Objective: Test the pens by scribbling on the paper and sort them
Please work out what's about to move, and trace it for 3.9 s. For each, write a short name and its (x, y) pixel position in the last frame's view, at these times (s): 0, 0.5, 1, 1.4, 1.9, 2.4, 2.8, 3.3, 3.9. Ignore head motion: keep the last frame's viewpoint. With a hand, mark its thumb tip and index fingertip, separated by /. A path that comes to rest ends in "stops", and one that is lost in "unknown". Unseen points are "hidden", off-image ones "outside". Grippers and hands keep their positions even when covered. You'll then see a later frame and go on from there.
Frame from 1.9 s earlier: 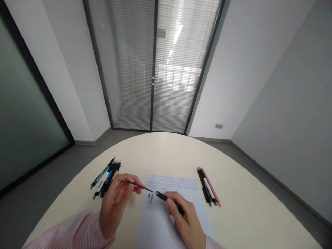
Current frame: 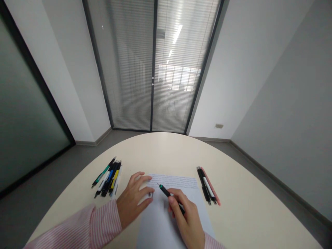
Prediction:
green pen with black grip: (172, 198) (169, 199) (168, 200) (166, 203) (170, 197) (167, 199) (166, 201) (164, 198) (164, 197)
small pen spring: (153, 196) (150, 186) (149, 186) (150, 195) hidden hidden hidden hidden hidden
left hand: (149, 195)/(154, 191) (147, 186)/(147, 185) (147, 186)/(146, 183) (152, 198)/(151, 193) (148, 195)/(152, 193) (151, 192)/(152, 188) (151, 195)/(152, 192) (149, 193)/(151, 190) (148, 191)/(150, 187)
right hand: (170, 198)/(165, 193) (166, 200)/(162, 196) (166, 201)/(162, 197) (164, 205)/(160, 201) (168, 198)/(164, 194) (164, 201)/(161, 197) (165, 204)/(164, 202) (167, 201)/(164, 202) (166, 200)/(167, 199)

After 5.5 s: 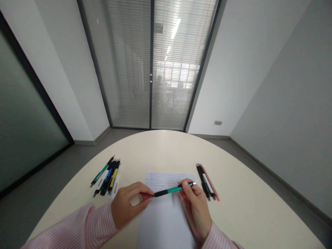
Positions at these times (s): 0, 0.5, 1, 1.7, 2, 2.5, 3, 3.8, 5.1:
green pen with black grip: (173, 190) (186, 179) (186, 178) (184, 181) (179, 172) (179, 178) (177, 179) (178, 179) (190, 188)
left hand: (149, 197)/(152, 194) (151, 222)/(153, 226) (151, 221)/(153, 225) (152, 221)/(152, 224) (152, 220)/(152, 224) (153, 220)/(153, 223) (153, 218)/(154, 222) (153, 219)/(154, 223) (152, 223)/(153, 225)
right hand: (185, 181)/(182, 185) (196, 160)/(197, 176) (196, 158)/(195, 175) (185, 160)/(180, 159) (180, 162)/(169, 168) (164, 176)/(170, 183) (165, 178)/(170, 185) (166, 179)/(171, 185) (184, 167)/(182, 174)

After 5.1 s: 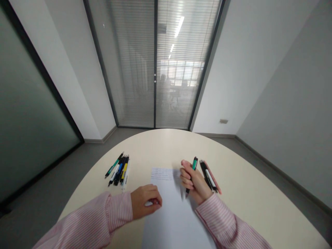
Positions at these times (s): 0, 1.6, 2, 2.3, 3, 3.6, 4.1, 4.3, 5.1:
green pen with black grip: (191, 176) (227, 174) (221, 175) (220, 175) (216, 174) stops
white pen with translucent grip: (126, 176) (126, 176) (126, 176) (126, 176) (126, 176) (126, 176) (129, 168) (132, 166) (166, 174)
left hand: (160, 205)/(160, 207) (162, 201)/(162, 205) (161, 202)/(161, 205) (161, 201)/(162, 204) (161, 201)/(161, 205) (150, 176)/(150, 179) (132, 166)/(130, 167) (134, 167)/(133, 165) (163, 173)/(161, 172)
right hand: (186, 159)/(185, 166) (227, 176)/(230, 178) (223, 177)/(224, 179) (221, 178)/(222, 180) (223, 174)/(222, 176) (177, 195)/(183, 204) (177, 193)/(182, 203) (177, 192)/(182, 204) (180, 174)/(178, 177)

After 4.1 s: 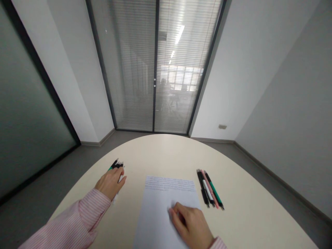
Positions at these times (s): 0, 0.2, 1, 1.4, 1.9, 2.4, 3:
white pen with translucent grip: (121, 178) (124, 177) (159, 188) (165, 190) (172, 192) (175, 199) (174, 198)
left hand: (124, 176)/(123, 177) (126, 178)/(126, 175) (156, 187)/(155, 185) (152, 187)/(152, 187) (156, 193)/(154, 191) (156, 196)/(154, 204) (155, 194)/(153, 209)
right hand: (171, 209)/(176, 222) (171, 209)/(176, 222) (175, 189)/(172, 191) (183, 189)/(179, 189) (181, 190)/(176, 189) (172, 196)/(171, 199) (172, 196)/(170, 198)

